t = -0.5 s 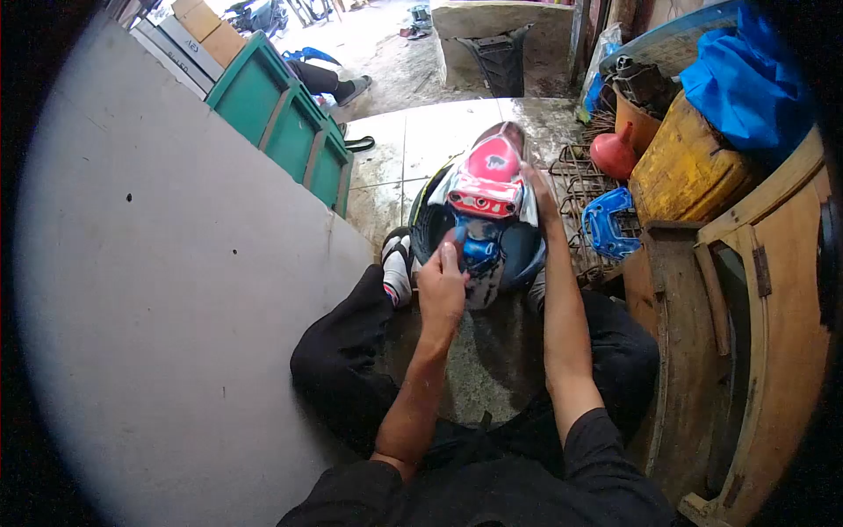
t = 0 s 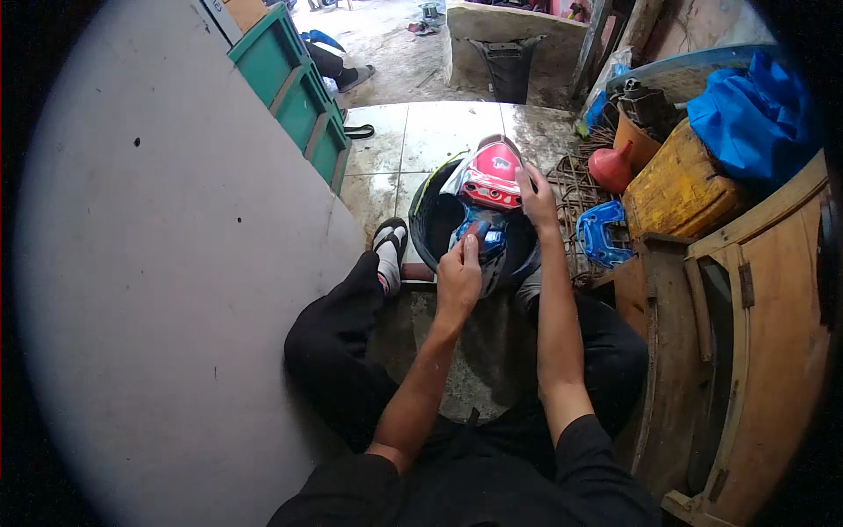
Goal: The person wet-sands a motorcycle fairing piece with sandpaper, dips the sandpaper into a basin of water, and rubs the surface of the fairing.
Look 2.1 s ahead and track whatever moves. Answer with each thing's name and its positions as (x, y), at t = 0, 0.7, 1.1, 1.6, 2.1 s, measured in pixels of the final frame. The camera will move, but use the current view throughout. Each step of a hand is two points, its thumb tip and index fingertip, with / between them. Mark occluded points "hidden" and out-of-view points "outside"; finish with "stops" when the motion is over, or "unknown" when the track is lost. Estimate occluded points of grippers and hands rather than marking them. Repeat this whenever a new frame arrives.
folded piece of sandpaper: (473, 233) (445, 242) (455, 261) stops
left hand: (468, 235)/(474, 231) (444, 246)/(446, 237) (468, 275)/(456, 257) (472, 268)/(457, 247) (467, 269)/(449, 249)
right hand: (518, 170)/(522, 172) (474, 208)/(498, 179) (472, 208)/(500, 179) (462, 197)/(500, 176) (460, 199)/(493, 182)

